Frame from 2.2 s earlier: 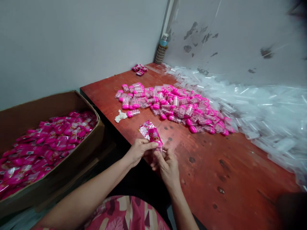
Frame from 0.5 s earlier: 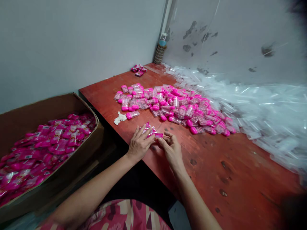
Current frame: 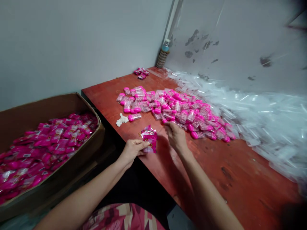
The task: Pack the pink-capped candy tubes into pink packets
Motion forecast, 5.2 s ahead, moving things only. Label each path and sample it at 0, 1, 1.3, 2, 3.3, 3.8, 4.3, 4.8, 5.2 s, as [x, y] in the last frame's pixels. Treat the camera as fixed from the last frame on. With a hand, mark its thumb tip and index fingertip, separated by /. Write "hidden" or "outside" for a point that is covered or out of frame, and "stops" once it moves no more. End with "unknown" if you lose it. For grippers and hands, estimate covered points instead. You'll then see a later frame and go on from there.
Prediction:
pink printed packet: [150, 143] [145, 138] [148, 141] [151, 136] [155, 142] [156, 142] [153, 146] [149, 145] [148, 147]
pink-capped candy tube: [169, 124] [153, 151] [154, 154] [153, 151] [155, 158] [155, 160] [154, 160] [151, 157] [150, 158]
left hand: [150, 143]/[150, 146] [144, 135]/[145, 137] [147, 136]/[147, 140] [155, 143]/[154, 146] [159, 152]/[158, 157] [157, 152]/[157, 156] [154, 152]/[156, 162] [152, 151]/[154, 156] [152, 151]/[152, 154]
right hand: [165, 127]/[163, 124] [151, 153]/[150, 154] [153, 154]/[151, 155] [151, 152]/[150, 154] [158, 154]/[155, 160] [157, 156]/[155, 157] [157, 155]/[158, 157] [155, 162]/[155, 159] [156, 164]/[155, 161]

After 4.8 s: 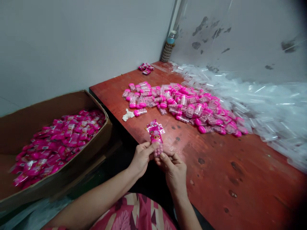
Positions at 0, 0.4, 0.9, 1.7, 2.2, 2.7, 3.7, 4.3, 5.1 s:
pink printed packet: [155, 138] [154, 140] [156, 139] [95, 115] hidden hidden hidden hidden hidden
pink-capped candy tube: [158, 149] [157, 150] [159, 154] [102, 117] hidden hidden hidden hidden hidden
pink printed packet: hidden hidden hidden hidden hidden [166, 130] [167, 140] [165, 136] [149, 138]
heap of pink-capped candy tubes: [208, 114] [208, 114] [208, 114] [208, 114] [208, 114] [208, 114] [204, 112] [195, 113] [192, 114]
left hand: [158, 143]/[160, 148] [159, 143]/[158, 146] [160, 147]/[161, 149] [97, 123]/[114, 119] [156, 133]/[157, 130] [161, 137]/[162, 128] [169, 144]/[166, 145] [165, 140]/[164, 139] [149, 140]/[149, 141]
right hand: [161, 154]/[162, 151] [162, 156]/[161, 153] [162, 160]/[163, 157] [162, 149]/[163, 147] [167, 145]/[166, 147] [168, 131]/[171, 126] [239, 113]/[240, 113] [206, 124]/[209, 120] [190, 144]/[195, 147]

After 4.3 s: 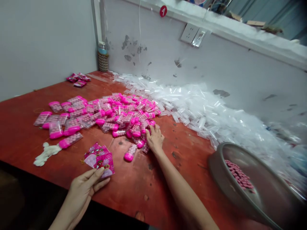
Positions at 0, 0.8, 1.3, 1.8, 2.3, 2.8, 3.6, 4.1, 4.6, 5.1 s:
pink printed packet: [106, 165] [80, 180] [82, 176] [85, 173] [83, 177] [81, 178] [89, 178] [84, 194] hidden hidden
pink-capped candy tube: hidden [134, 162] [141, 162] [107, 196] [96, 200] [93, 199] [97, 195] [91, 206] hidden hidden
heap of pink-capped candy tubes: [137, 121] [130, 127] stops
left hand: [105, 171]/[105, 169] [81, 184]/[81, 186] [81, 182]/[82, 181] [85, 177]/[86, 177] [83, 180]/[83, 183] [81, 182]/[86, 188] [94, 191]/[99, 195] [87, 214]/[94, 219] [74, 178]/[69, 166] [92, 169]/[97, 162]
right hand: [147, 130]/[149, 125] [135, 160]/[142, 157] [136, 168]/[144, 157] [110, 203]/[109, 204] [96, 209]/[96, 209] [93, 207]/[93, 205] [97, 205]/[99, 199] [94, 207]/[106, 196] [98, 194]/[102, 195] [104, 170]/[111, 158]

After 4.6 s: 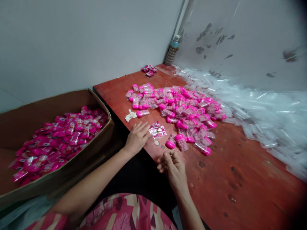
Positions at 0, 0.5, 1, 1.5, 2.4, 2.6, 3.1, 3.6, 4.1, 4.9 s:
pink printed packet: hidden [165, 133] [158, 153] [156, 141] [165, 137] [167, 137] [167, 139] [168, 143] [163, 145] hidden
pink-capped candy tube: [181, 142] [181, 142] [181, 142] [183, 143] [166, 152] [169, 153] [166, 153] [168, 157] [165, 156] hidden
left hand: [151, 135]/[150, 126] [158, 136]/[162, 133] [156, 152]/[156, 155] [154, 139]/[154, 141] [165, 140]/[164, 145] [169, 143]/[168, 146] [171, 146]/[170, 150] [172, 154]/[171, 160] [168, 155]/[168, 158] [150, 159]/[150, 162]
right hand: [165, 153]/[165, 157] [171, 140]/[175, 135] [165, 149]/[164, 144] [182, 149]/[181, 149] [168, 159]/[164, 158] [168, 159]/[165, 157] [168, 159]/[164, 159] [171, 157]/[167, 160] [171, 157]/[171, 154] [133, 164]/[142, 142]

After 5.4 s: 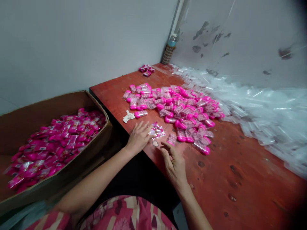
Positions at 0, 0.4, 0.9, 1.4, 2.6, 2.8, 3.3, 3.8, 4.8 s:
pink printed packet: hidden [161, 132] [164, 163] [155, 158] [162, 146] [162, 142] [164, 142] [165, 146] [163, 148]
pink-capped candy tube: [172, 139] [172, 139] [172, 139] [171, 143] [164, 159] [164, 158] [166, 158] [165, 163] [163, 164]
left hand: [153, 135]/[152, 127] [156, 136]/[159, 134] [161, 162]/[162, 166] [156, 158]/[156, 161] [164, 147]/[163, 151] [165, 149]/[165, 151] [168, 152]/[167, 157] [166, 154]/[166, 161] [162, 159]/[166, 166]
right hand: [163, 149]/[162, 143] [168, 144]/[170, 136] [168, 161]/[168, 150] [175, 145]/[167, 139] [163, 162]/[159, 164] [161, 163]/[160, 163] [164, 161]/[162, 165] [164, 162]/[160, 167] [164, 163]/[161, 170]

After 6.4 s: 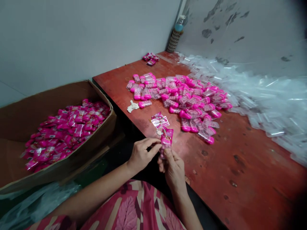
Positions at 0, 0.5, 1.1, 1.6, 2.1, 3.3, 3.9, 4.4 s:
pink printed packet: [167, 137] [165, 139] [163, 140] [159, 139] stops
pink-capped candy tube: [165, 150] [163, 152] [161, 153] [159, 151] [162, 153] [160, 154] stops
left hand: [159, 145]/[162, 144] [158, 145]/[160, 146] [156, 149]/[157, 150] [160, 143]/[159, 150] [158, 147]/[164, 155] [154, 150]/[158, 148] [154, 150]/[156, 149] [153, 147]/[155, 151]
right hand: [167, 149]/[161, 154] [163, 152]/[160, 156] [162, 152]/[159, 157] [158, 153]/[156, 159] [163, 152]/[159, 158] [161, 154]/[158, 159] [161, 155]/[157, 159] [160, 153]/[156, 158]

